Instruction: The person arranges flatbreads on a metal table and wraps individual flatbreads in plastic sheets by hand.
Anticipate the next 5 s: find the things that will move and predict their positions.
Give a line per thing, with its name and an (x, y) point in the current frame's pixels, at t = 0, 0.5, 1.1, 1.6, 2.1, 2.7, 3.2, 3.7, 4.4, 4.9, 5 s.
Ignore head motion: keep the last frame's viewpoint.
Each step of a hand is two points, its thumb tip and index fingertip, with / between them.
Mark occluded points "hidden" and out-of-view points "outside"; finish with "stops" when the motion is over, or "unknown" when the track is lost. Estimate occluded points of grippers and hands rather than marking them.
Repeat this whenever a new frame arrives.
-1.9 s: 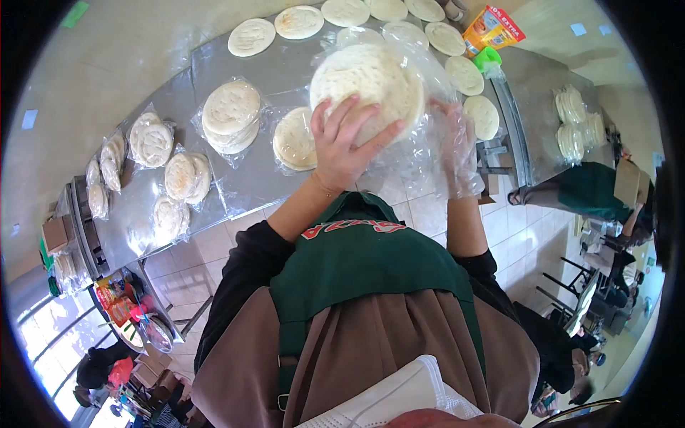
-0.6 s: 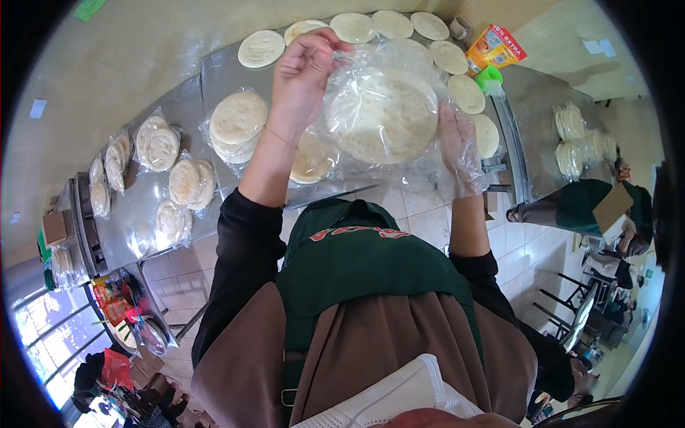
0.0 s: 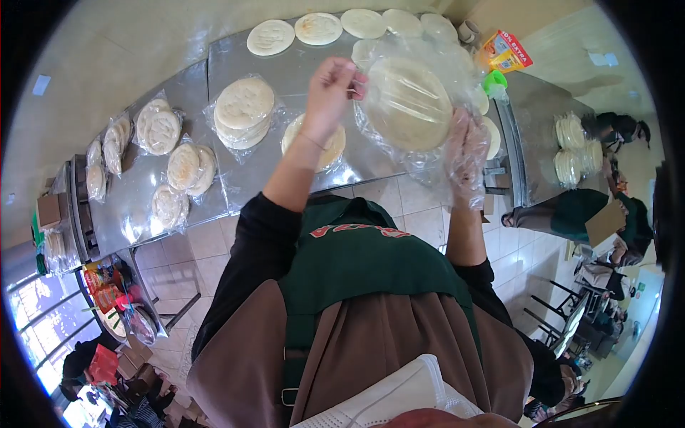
bunch of clear plastic sheets: (428, 91) (423, 105) (386, 89) (353, 76) (364, 78) (399, 95) (379, 94) (370, 117) (392, 135) (397, 152) (398, 146)
round pale flatbread: (407, 104) (410, 125) (367, 120) (300, 76) (220, 52) stops
round pale flatbread: (244, 104) (244, 104) (244, 104) (244, 104) (244, 104) (245, 105) (245, 95) (330, 88) (382, 166) (387, 174) (386, 171)
left hand: (358, 63)/(358, 67) (318, 55)/(323, 62) (341, 110)/(347, 85) (270, 88)/(272, 79) (226, 70)/(226, 57) (239, 87)/(234, 85) (235, 91)/(236, 70) (338, 127)/(354, 97) (363, 103)/(373, 89) (368, 109)/(373, 109) (358, 99)/(365, 102)
right hand: (456, 113)/(447, 106) (469, 120)/(456, 120) (412, 100)/(409, 105) (375, 60)/(378, 70) (403, 62)/(401, 72) (441, 84)/(436, 90) (422, 94)/(416, 71) (360, 139)/(374, 114) (445, 150)/(425, 144) (453, 156)/(432, 158) (453, 153)/(433, 152)

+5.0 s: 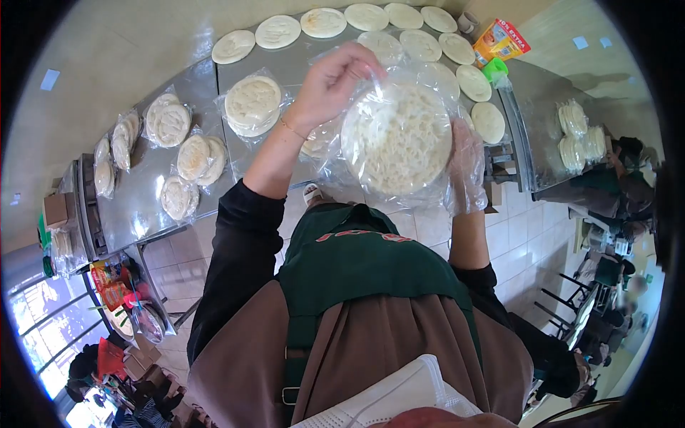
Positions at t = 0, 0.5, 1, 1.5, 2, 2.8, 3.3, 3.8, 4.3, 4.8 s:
bunch of clear plastic sheets: (407, 116) (410, 84) (417, 95) (424, 92) (428, 93) (454, 129) (443, 132) (389, 140) (373, 106) (384, 71)
round pale flatbread: (397, 139) (399, 109) (409, 126) (421, 134) (410, 145) (326, 52) stops
round lightly browned flatbread: (320, 138) (320, 138) (320, 138) (320, 138) (320, 138) (320, 138) (319, 109) (358, 62) (375, 113) (386, 96)
left hand: (369, 65)/(375, 68) (365, 84)/(358, 87) (337, 78)/(339, 89) (376, 107)/(385, 106) (381, 128)/(391, 118) (334, 83)/(325, 65) (317, 100)/(315, 84) (324, 73)/(328, 68) (328, 116)/(337, 117) (322, 88)/(317, 77)
right hand: (459, 118)/(441, 122) (450, 117)/(438, 111) (470, 122)/(453, 118) (477, 122)/(462, 116) (457, 116)/(446, 119) (491, 134)/(488, 125) (476, 136)/(467, 125) (430, 110)/(424, 113) (410, 90)/(397, 96) (429, 89)/(423, 82)

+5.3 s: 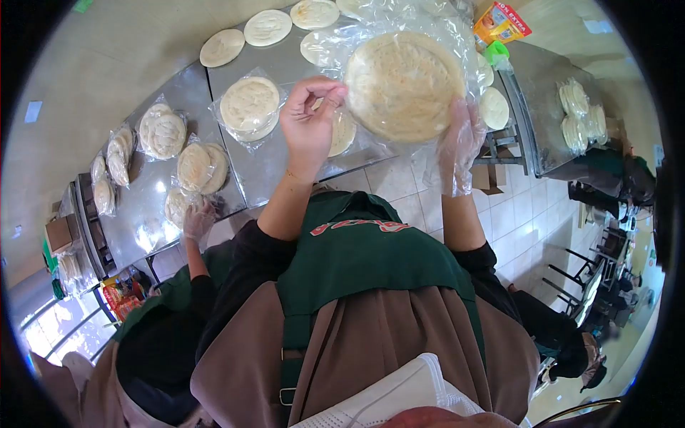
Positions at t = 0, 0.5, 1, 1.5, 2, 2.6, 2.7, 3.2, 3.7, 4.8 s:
bunch of clear plastic sheets: (401, 53) (411, 76) (398, 74) (390, 76) (382, 77) (390, 80) (392, 81) (395, 87) (404, 79) (416, 74)
round lightly browned flatbread: (405, 87) (384, 132) (379, 142) (368, 145) (364, 151) (366, 161) (367, 160) (382, 166) (388, 152) (387, 129)
left hand: (341, 92)/(336, 84) (355, 87)/(359, 82) (338, 84)/(344, 79) (330, 89)/(334, 73) (303, 84)/(307, 73) (341, 104)/(349, 106) (344, 103)/(348, 105) (348, 120)/(365, 115) (337, 104)/(359, 105) (370, 77)/(364, 76)
right hand: (461, 99)/(452, 86) (448, 101)/(436, 98) (444, 104)/(436, 106) (433, 104)/(424, 109) (429, 103)/(420, 108) (427, 112)/(420, 120) (427, 112)/(419, 119) (435, 108)/(428, 115) (443, 104)/(437, 109) (440, 117)/(437, 119)

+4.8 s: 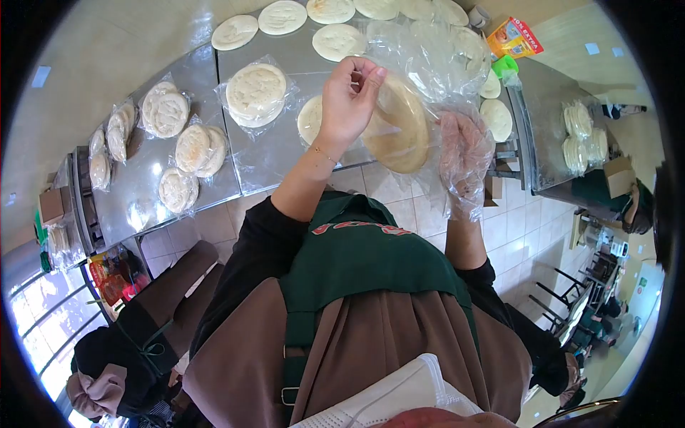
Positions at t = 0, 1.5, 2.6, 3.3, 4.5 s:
bunch of clear plastic sheets: (428, 73) (455, 99) (455, 91) (462, 113) (442, 110)
round lightly browned flatbread: (395, 122) (411, 141) (426, 144) (403, 130) (277, 47)
left hand: (381, 71)/(376, 70) (402, 99)/(396, 101) (374, 101)/(384, 103) (381, 128)/(389, 117) (247, 105)/(231, 99)
right hand: (448, 117)/(444, 118) (462, 146)/(458, 145) (492, 136)/(482, 140) (488, 130)/(487, 133) (479, 123)/(470, 111)

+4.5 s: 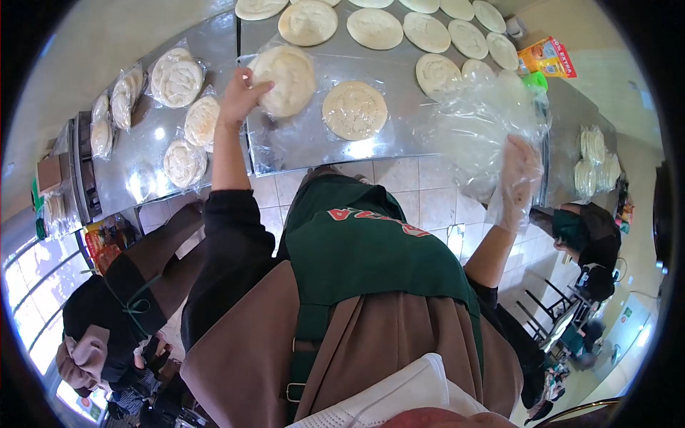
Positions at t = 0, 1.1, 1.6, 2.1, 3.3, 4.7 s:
bunch of clear plastic sheets: (484, 128) (463, 121) (468, 127) (464, 121) (490, 103) (504, 159)
round pale flatbread: (283, 80) (455, 133) (460, 134) (456, 135) (452, 135) (465, 176)
left hand: (274, 84)/(256, 75) (406, 131)/(447, 147) (396, 105)/(404, 84) (395, 96)/(393, 98) (433, 101)/(421, 93) (451, 169)/(461, 148)
right hand: (517, 149)/(511, 136) (535, 182)/(499, 132) (526, 170)/(508, 151) (504, 167)/(502, 146) (505, 157)/(492, 139) (523, 185)/(509, 178)

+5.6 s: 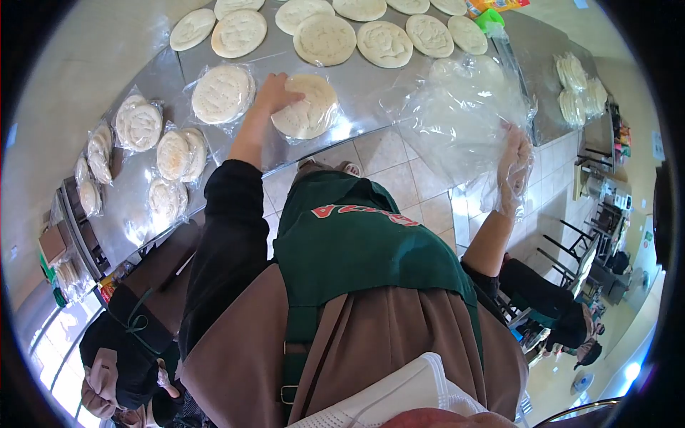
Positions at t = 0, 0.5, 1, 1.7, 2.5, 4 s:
bunch of clear plastic sheets: (460, 118) (435, 90) (395, 62) (447, 63) (450, 94) (517, 189)
round pale flatbread: (303, 106) (311, 36) (429, 104) (465, 110) (467, 134) (422, 97)
left hand: (297, 94)/(286, 76) (303, 80)/(307, 63) (363, 134)/(377, 121) (361, 72)/(352, 56) (347, 63)/(348, 68) (401, 121)/(416, 109)
right hand: (517, 129)/(506, 124) (479, 95)/(472, 80) (480, 69)/(454, 69) (524, 100)/(503, 89) (508, 125)/(491, 119) (552, 202)/(541, 196)

